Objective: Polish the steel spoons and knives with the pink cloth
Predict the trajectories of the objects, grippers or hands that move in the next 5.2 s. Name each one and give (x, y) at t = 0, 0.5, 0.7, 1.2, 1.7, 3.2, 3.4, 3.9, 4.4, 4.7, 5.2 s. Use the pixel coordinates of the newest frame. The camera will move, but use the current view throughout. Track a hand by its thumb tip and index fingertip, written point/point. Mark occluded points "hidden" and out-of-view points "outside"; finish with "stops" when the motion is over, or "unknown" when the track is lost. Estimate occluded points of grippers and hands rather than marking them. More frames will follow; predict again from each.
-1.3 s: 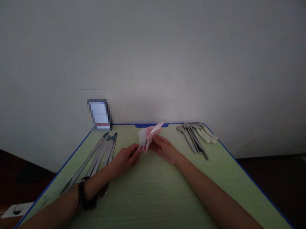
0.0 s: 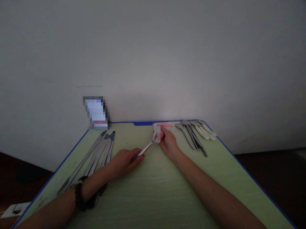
steel table knife: (152, 142) (150, 141) (150, 141) (150, 143) (151, 139) (153, 142) (153, 142) (156, 142) (155, 140) (153, 134) (151, 129)
pink and white cloth: (161, 132) (159, 130) (157, 130) (160, 129) (157, 131) (166, 129) (165, 130) (168, 129) (158, 131) (152, 137) (144, 141)
left hand: (142, 156)/(141, 159) (142, 158)/(143, 152) (141, 159)/(143, 153) (139, 161)/(141, 160) (141, 154)/(144, 145) (142, 158)/(143, 155) (141, 159)/(142, 156) (142, 162)/(150, 152) (147, 170)/(148, 156) (145, 160)/(143, 164) (144, 157)/(141, 165)
right hand: (160, 126)/(159, 128) (160, 125)/(160, 127) (160, 125)/(160, 129) (169, 122)/(165, 125) (160, 125)/(158, 128) (169, 121)/(167, 125) (168, 121)/(166, 125) (170, 122)/(168, 123) (160, 125)/(158, 128) (152, 132)/(151, 133) (139, 147)/(142, 139)

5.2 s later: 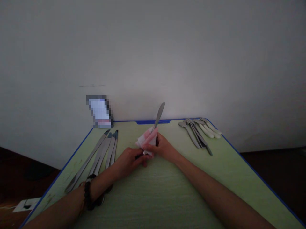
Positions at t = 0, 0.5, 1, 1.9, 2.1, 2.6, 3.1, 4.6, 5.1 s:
steel table knife: (154, 128) (155, 126) (155, 127) (154, 127) (155, 124) (155, 126) (155, 131) (155, 135) (152, 137)
pink and white cloth: (148, 140) (148, 140) (148, 140) (146, 141) (147, 141) (147, 142) (150, 140) (159, 131) (154, 135)
left hand: (149, 156)/(146, 164) (147, 154)/(145, 163) (146, 152)/(146, 162) (146, 154)/(145, 162) (146, 150)/(142, 164) (146, 150)/(142, 163) (146, 154)/(138, 166) (146, 152)/(142, 161) (146, 153)/(142, 160)
right hand: (144, 147)/(146, 138) (143, 149)/(146, 139) (145, 148)/(147, 139) (144, 150)/(145, 138) (144, 149)/(145, 141) (146, 146)/(145, 147) (149, 139)/(147, 139) (161, 126)/(159, 130) (156, 131)/(154, 136)

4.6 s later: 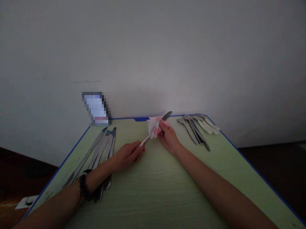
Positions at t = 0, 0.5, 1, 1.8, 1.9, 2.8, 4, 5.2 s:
steel table knife: (153, 131) (150, 133) (151, 134) (148, 135) (149, 135) (152, 136) (151, 135) (154, 133)
pink and white cloth: (156, 127) (152, 131) (157, 127) (150, 135) (153, 130) (161, 124) stops
left hand: (143, 148)/(139, 156) (143, 148)/(139, 156) (144, 149)/(139, 156) (144, 148)/(141, 154) (145, 149)/(141, 155) (145, 151)/(139, 157) (144, 150)/(138, 158) (145, 150)/(145, 149)
right hand: (159, 122)/(157, 126) (153, 127)/(152, 132) (158, 124)/(156, 129) (151, 134)/(150, 137) (156, 126)/(153, 132) (164, 118)/(160, 124) (164, 118)/(160, 122) (162, 123)/(161, 123)

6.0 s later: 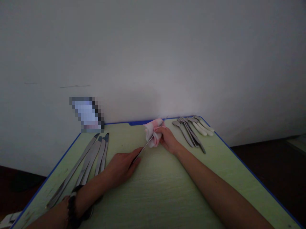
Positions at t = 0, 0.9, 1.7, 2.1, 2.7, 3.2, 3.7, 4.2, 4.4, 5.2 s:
steel table knife: (149, 141) (151, 133) (151, 127) (150, 128) (150, 127) (149, 127) (149, 127) (151, 128) (151, 128) (150, 133)
pink and white cloth: (154, 132) (145, 138) (141, 141) (140, 141) (139, 142) (139, 142) (140, 142) (142, 141) stops
left hand: (139, 159)/(143, 149) (138, 157)/(137, 160) (139, 155)/(139, 159) (138, 154)/(138, 160) (138, 155)/(138, 160) (138, 154)/(137, 161) (139, 154)/(138, 160) (140, 156)/(137, 162) (139, 156)/(137, 160) (139, 158)/(132, 165)
right hand: (156, 130)/(155, 130) (145, 139)/(144, 140) (139, 148)/(137, 146) (139, 150)/(137, 147) (138, 152)/(136, 148) (138, 152)/(136, 148) (138, 152)/(135, 147) (140, 148)/(138, 145) (141, 147)/(139, 146) (142, 143)/(140, 141)

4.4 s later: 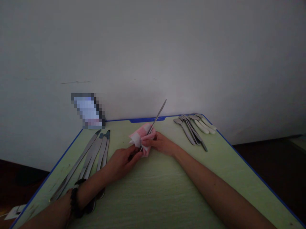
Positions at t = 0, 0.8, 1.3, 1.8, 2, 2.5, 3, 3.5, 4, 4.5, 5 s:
steel table knife: (153, 125) (151, 130) (151, 131) (149, 134) (148, 134) (147, 138) (146, 140) (144, 143) (144, 143) (142, 150) (142, 150)
pink and white cloth: (143, 137) (144, 138) (144, 137) (145, 137) (144, 137) (146, 136) (147, 134) (145, 136) (145, 136) (146, 134) (148, 133)
left hand: (141, 153)/(139, 157) (141, 154)/(134, 161) (141, 157)/(133, 163) (140, 157)/(132, 162) (140, 157)/(132, 163) (141, 156)/(132, 162) (140, 157)/(132, 162) stops
right hand: (142, 144)/(140, 143) (144, 140)/(142, 138) (144, 139)/(143, 139) (145, 137)/(142, 139) (144, 138)/(142, 140) (146, 134)/(144, 135) (147, 131)/(145, 133) (146, 134)/(143, 135) (146, 134)/(144, 136) (147, 130)/(146, 135) (149, 127)/(148, 131)

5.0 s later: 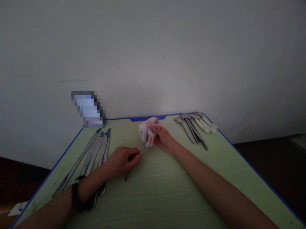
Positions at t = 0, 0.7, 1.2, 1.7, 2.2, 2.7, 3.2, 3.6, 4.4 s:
pink and white cloth: (149, 131) (154, 128) stops
right hand: (150, 126)/(148, 129) (154, 120)/(153, 123) (158, 118)/(155, 120) (157, 118)/(153, 122) (155, 119)/(153, 124) stops

